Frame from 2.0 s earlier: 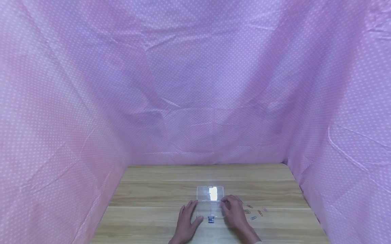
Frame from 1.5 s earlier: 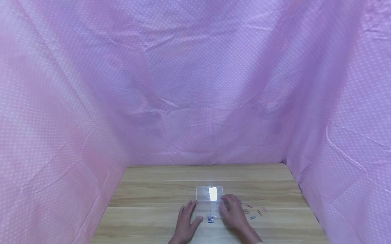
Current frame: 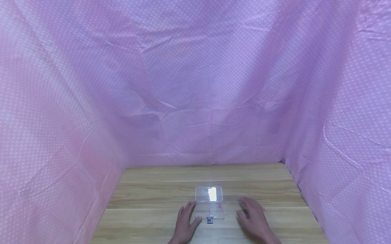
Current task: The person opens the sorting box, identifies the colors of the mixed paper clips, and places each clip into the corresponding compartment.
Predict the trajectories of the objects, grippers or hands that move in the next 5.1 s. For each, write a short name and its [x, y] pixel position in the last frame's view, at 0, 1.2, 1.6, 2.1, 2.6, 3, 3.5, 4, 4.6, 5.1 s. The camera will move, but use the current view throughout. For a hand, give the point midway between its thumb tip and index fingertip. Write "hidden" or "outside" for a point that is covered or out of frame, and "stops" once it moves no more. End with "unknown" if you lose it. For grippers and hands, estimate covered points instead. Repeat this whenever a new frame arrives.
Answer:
pink paper clip: [265, 209] [265, 209] [265, 209] [264, 208] [264, 208] [263, 208] [262, 208] [263, 208] [262, 207] [256, 206]
right hand: [238, 208] [262, 209] [264, 211] [264, 212] [264, 212] [264, 213] [264, 212] [265, 211] [264, 211] [259, 209]

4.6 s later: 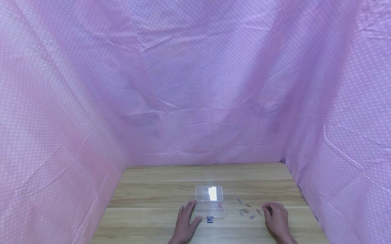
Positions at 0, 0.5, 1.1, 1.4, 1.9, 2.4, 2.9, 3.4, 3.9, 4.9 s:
pink paper clip: [262, 207] [256, 205] [247, 203] [241, 203] [229, 203] [221, 203] [219, 203] [219, 204] stops
right hand: [264, 211] [259, 208] [248, 207] [241, 208] [230, 207] [220, 207] [218, 206] [218, 207] [218, 204] [228, 205]

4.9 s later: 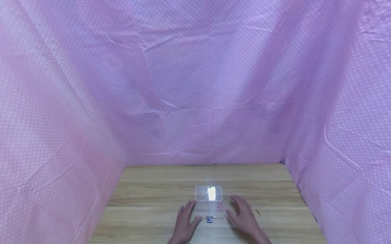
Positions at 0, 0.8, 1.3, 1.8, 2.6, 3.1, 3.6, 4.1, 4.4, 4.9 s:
right hand: [228, 205] [240, 205] stops

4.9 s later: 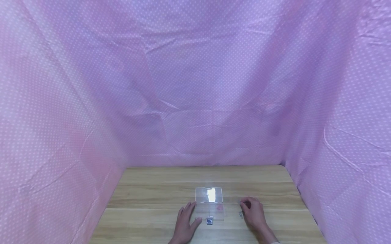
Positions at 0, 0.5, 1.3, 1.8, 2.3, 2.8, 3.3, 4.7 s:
blue paper clip: [241, 203] [238, 203] [232, 202] [227, 202] [222, 203] [217, 204] [214, 204] [212, 208]
right hand: [241, 206] [240, 207] [234, 206] [227, 207] [221, 207] [216, 207] [213, 208] [209, 207]

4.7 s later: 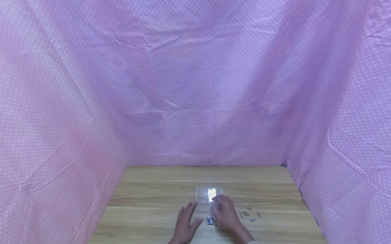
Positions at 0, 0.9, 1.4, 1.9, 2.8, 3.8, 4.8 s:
right hand: [210, 207] [215, 206] [220, 206] [229, 209] [245, 214] [252, 224] [253, 223]

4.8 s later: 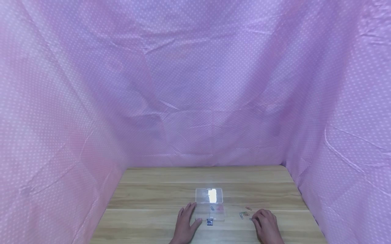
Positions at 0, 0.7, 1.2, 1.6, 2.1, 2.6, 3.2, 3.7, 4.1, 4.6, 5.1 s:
blue paper clip: [252, 219] [252, 216] [250, 212] [245, 211] [236, 209] [226, 207] [219, 206] [215, 206] stops
right hand: [252, 224] [254, 218] [251, 215] [246, 214] [237, 214] [227, 212] [218, 210] [215, 210] stops

